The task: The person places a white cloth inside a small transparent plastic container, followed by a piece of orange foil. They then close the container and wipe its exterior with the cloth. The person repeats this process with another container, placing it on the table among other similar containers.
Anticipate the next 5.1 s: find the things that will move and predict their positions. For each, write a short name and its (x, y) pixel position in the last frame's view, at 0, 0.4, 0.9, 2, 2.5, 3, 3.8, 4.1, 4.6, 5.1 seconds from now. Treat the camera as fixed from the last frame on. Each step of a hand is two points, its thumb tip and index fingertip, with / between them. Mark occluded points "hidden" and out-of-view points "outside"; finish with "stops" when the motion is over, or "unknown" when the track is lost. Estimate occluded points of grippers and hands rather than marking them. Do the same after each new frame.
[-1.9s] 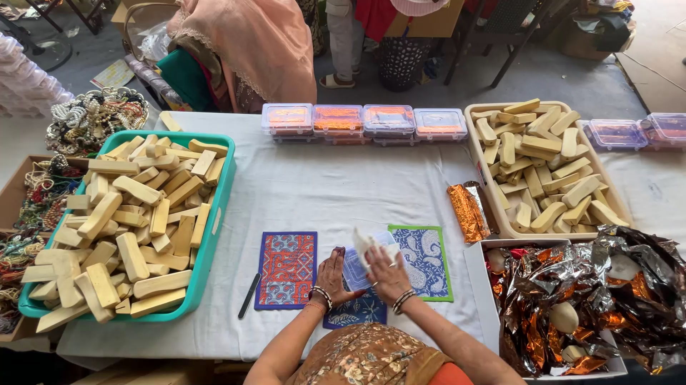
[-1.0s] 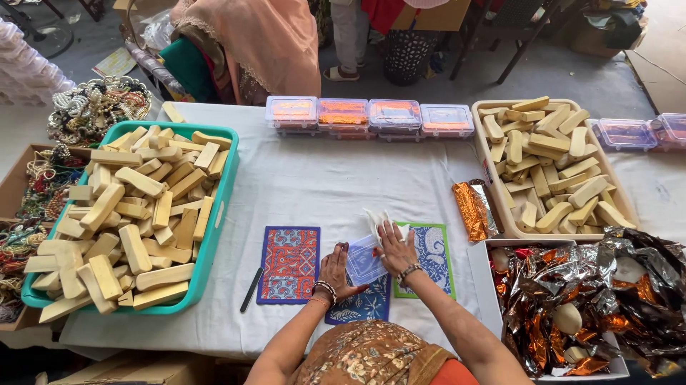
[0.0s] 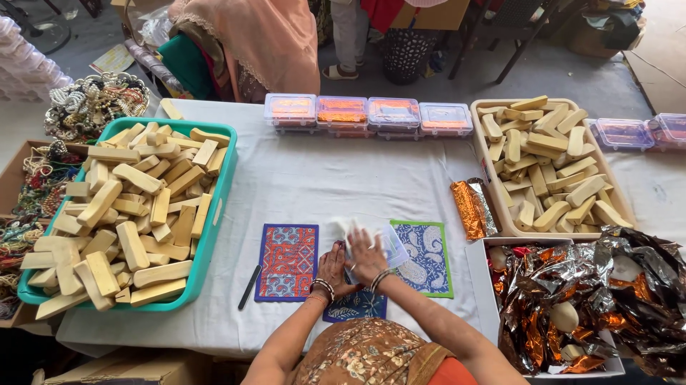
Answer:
clear plastic lidded container: (375, 253) (367, 256) (376, 253) (367, 260) (377, 252) (374, 254) (374, 248) (391, 256) (394, 257) (394, 244)
white cloth: (349, 232) (386, 225) (368, 240) (375, 233) (372, 237) (414, 234) (456, 259) (456, 270) stops
left hand: (363, 286)/(341, 244) (365, 288)/(342, 242) (359, 285)/(341, 245) (364, 288)/(342, 243) (362, 287)/(344, 245) (367, 288)/(343, 242) (370, 273)/(336, 239) (384, 288)/(355, 246) (373, 274)/(351, 237) (378, 272)/(363, 250)
right hand: (343, 261)/(349, 232) (375, 255)/(384, 229) (344, 279)/(351, 247) (368, 255)/(364, 236) (349, 262)/(350, 238) (403, 249)/(400, 232) (435, 261)/(446, 245) (431, 248)/(424, 247) (434, 247)/(418, 242) (409, 251)/(400, 245)

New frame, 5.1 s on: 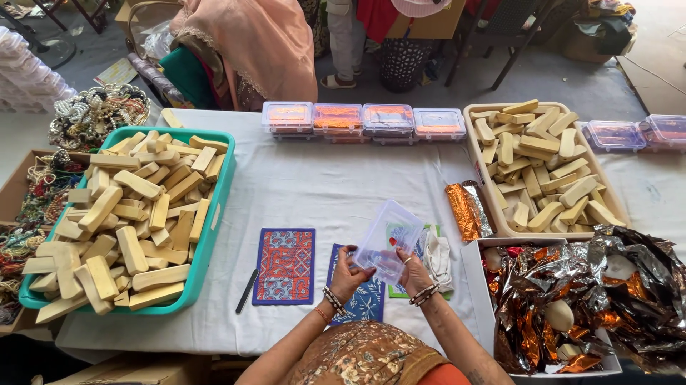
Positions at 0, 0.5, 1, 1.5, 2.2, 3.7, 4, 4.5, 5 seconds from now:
clear plastic lidded container: (388, 242) (378, 264) (369, 272) (364, 263) (367, 247) stops
left hand: (372, 268)/(357, 248) (358, 264)/(363, 243) (361, 267)/(358, 244) (359, 264)/(339, 245) (346, 255)/(335, 235) (349, 261)/(336, 238) stops
right hand: (402, 249)/(394, 243) (394, 251)/(380, 255) (380, 258)/(377, 248) (378, 257)/(377, 247) (399, 249)/(389, 248) (433, 266)/(440, 256) (437, 222)/(442, 218) (460, 220)/(468, 207) (458, 218)/(468, 207)

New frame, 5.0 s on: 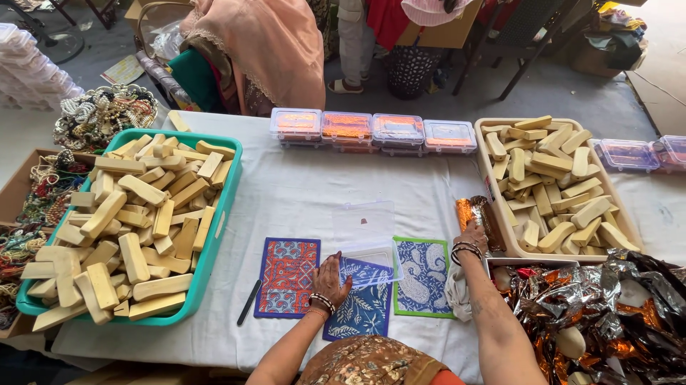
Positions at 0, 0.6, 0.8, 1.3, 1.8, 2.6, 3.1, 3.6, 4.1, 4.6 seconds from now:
orange foil packet: (466, 217) (458, 223) (459, 222) (458, 225) (388, 239) (365, 266) (358, 268) (360, 272) (369, 271) (369, 271)
left hand: (349, 275)/(336, 254) (349, 276)/(336, 252) (349, 276)/(336, 255) (348, 276)/(336, 251) (349, 275)/(337, 252) (355, 279)/(348, 263) (349, 274)/(344, 264) (349, 272)/(343, 254) stops
right hand: (464, 234)/(474, 223) (462, 237)/(472, 227) (460, 232)/(471, 226) (452, 229)/(467, 228) (398, 242)/(394, 231) (373, 265)/(370, 264) (364, 276)/(364, 264) (360, 267)/(365, 263) (429, 223)/(434, 224) (478, 224)/(491, 217)

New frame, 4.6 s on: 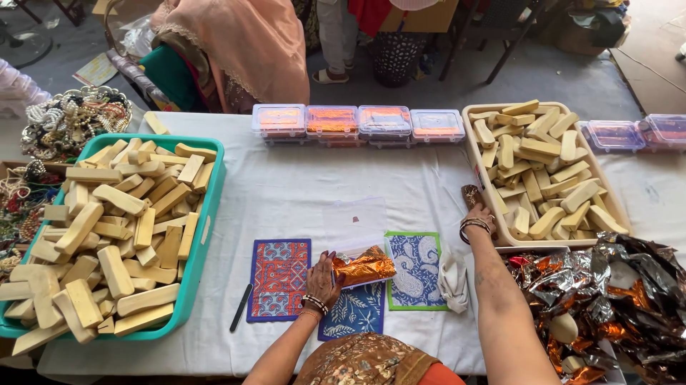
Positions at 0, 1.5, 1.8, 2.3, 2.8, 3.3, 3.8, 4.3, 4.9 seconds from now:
brown foil packet: (476, 205) (439, 206) (437, 210) (378, 236) (355, 252) (358, 258) (354, 260) (358, 255) (358, 255)
left hand: (343, 271)/(333, 252) (342, 272)/(332, 252) (343, 273)/(331, 253) (340, 274)/(330, 253) (342, 276)/(320, 247) (341, 277)/(334, 254) (341, 276)/(333, 255) (341, 276)/(328, 250) (336, 270)/(320, 245)
right hand: (468, 216)/(481, 208) (432, 223)/(444, 209) (435, 225)/(448, 211) (392, 244)/(388, 223) (366, 254)/(355, 241) (366, 259)/(354, 248) (370, 252)/(365, 249) (388, 209)/(397, 197) (388, 231)/(376, 239)

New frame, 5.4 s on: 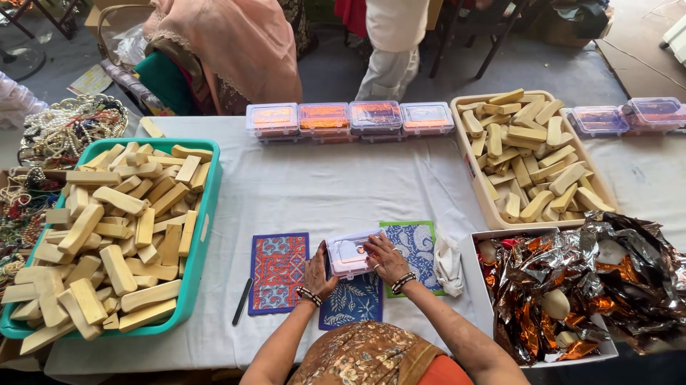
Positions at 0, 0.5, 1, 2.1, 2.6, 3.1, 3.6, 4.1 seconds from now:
left hand: (340, 271)/(321, 240) (342, 263)/(326, 239) (339, 262)/(325, 239) (337, 263)/(326, 242) (335, 266)/(329, 245) (335, 263)/(326, 240) (329, 262)/(326, 241) (337, 262)/(326, 241)
right hand: (368, 259)/(366, 242) (367, 260)/(365, 242) (368, 261)/(366, 242) (341, 263)/(332, 247) (321, 259)/(320, 236) (369, 241)/(367, 224) (345, 274)/(340, 254) (349, 242)/(351, 222)

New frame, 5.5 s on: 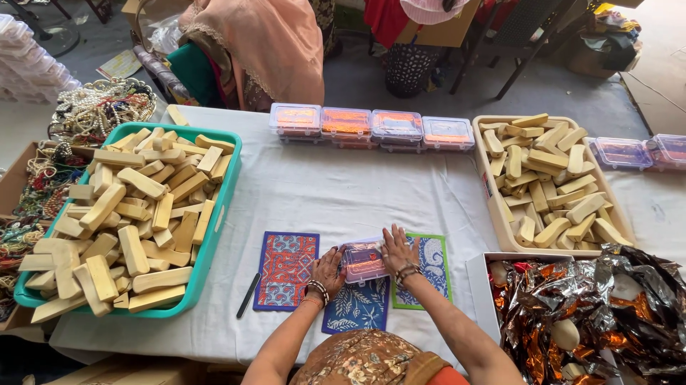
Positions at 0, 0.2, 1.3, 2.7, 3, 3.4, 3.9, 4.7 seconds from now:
white cloth: hidden (375, 240) (365, 263) (362, 262) (388, 241) (364, 240) (388, 231) hidden
right hand: (382, 246)/(385, 228) (356, 251)/(358, 230) (366, 268)/(364, 248) (359, 270)/(357, 248) (381, 245)/(384, 226) (350, 261)/(349, 239) (376, 236)/(381, 217) (384, 240)/(388, 223)

